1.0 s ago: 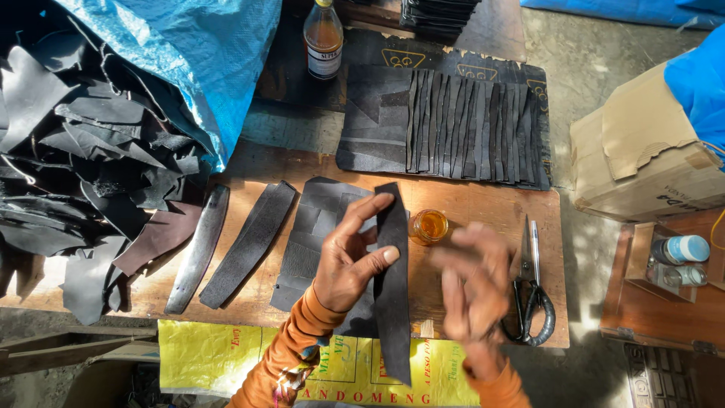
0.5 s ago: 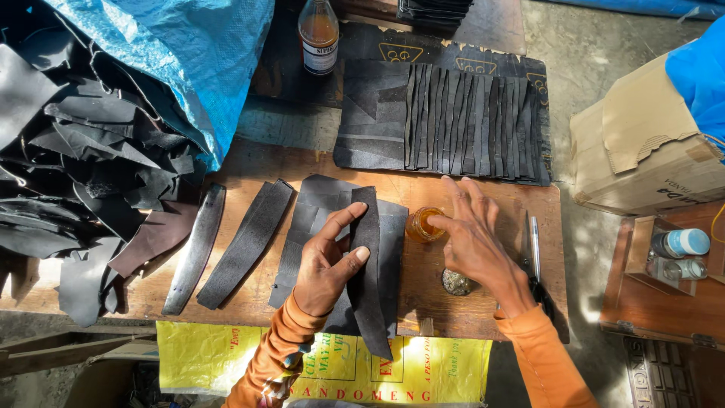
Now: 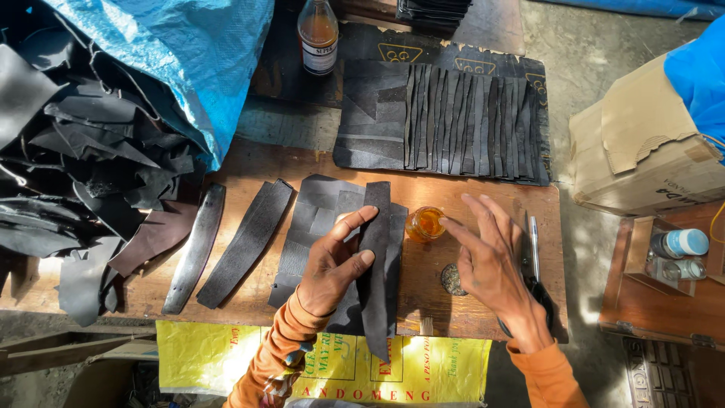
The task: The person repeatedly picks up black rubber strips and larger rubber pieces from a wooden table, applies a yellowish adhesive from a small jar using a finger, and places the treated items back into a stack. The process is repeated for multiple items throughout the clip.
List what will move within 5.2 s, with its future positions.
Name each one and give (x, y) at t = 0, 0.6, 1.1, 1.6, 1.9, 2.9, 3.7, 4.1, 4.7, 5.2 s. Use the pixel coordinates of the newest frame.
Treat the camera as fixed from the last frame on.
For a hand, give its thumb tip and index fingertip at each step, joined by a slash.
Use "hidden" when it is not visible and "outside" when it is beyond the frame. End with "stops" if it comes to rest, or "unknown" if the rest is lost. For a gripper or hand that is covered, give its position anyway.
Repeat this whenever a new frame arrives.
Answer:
black rubber strip: (375, 270) (404, 282) (399, 280) (398, 282) (392, 269) (400, 240) (391, 234) (384, 223) (379, 208) (366, 201)
left hand: (371, 259)/(374, 215) (409, 278)/(406, 213) (406, 275)/(403, 211) (404, 275)/(399, 211) (396, 262)/(387, 199) (404, 268)/(398, 208) (400, 267)/(388, 199) (392, 250)/(384, 206) (401, 268)/(375, 185) (396, 264)/(359, 178)
right hand: (466, 253)/(446, 224) (436, 269)/(441, 236) (430, 268)/(424, 244) (429, 263)/(422, 237) (430, 275)/(417, 267) (426, 275)/(423, 239) (422, 277)/(414, 241) (425, 277)/(411, 255) (420, 286)/(410, 253) (418, 283)/(407, 262)

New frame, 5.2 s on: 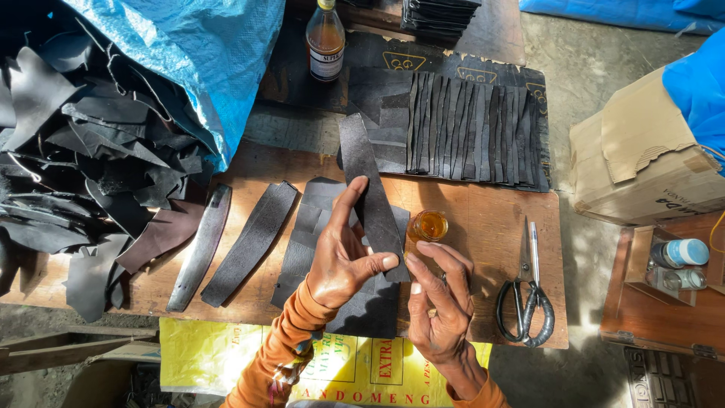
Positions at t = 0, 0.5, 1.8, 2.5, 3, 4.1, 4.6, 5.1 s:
black rubber strip: (372, 198) (364, 193) (390, 266) (399, 123) (397, 118) stops
left hand: (400, 260)/(365, 177) (395, 254)/(355, 173) (379, 286)/(400, 234) (396, 136)/(398, 99) (390, 127)/(390, 90) (437, 243)/(430, 185) stops
right hand: (420, 280)/(410, 258) (426, 285)/(409, 268) (482, 227)/(478, 196) (455, 251)/(438, 234) (462, 246)/(439, 228) (469, 255)/(441, 230) (466, 254)/(442, 230) (458, 246)/(441, 227)

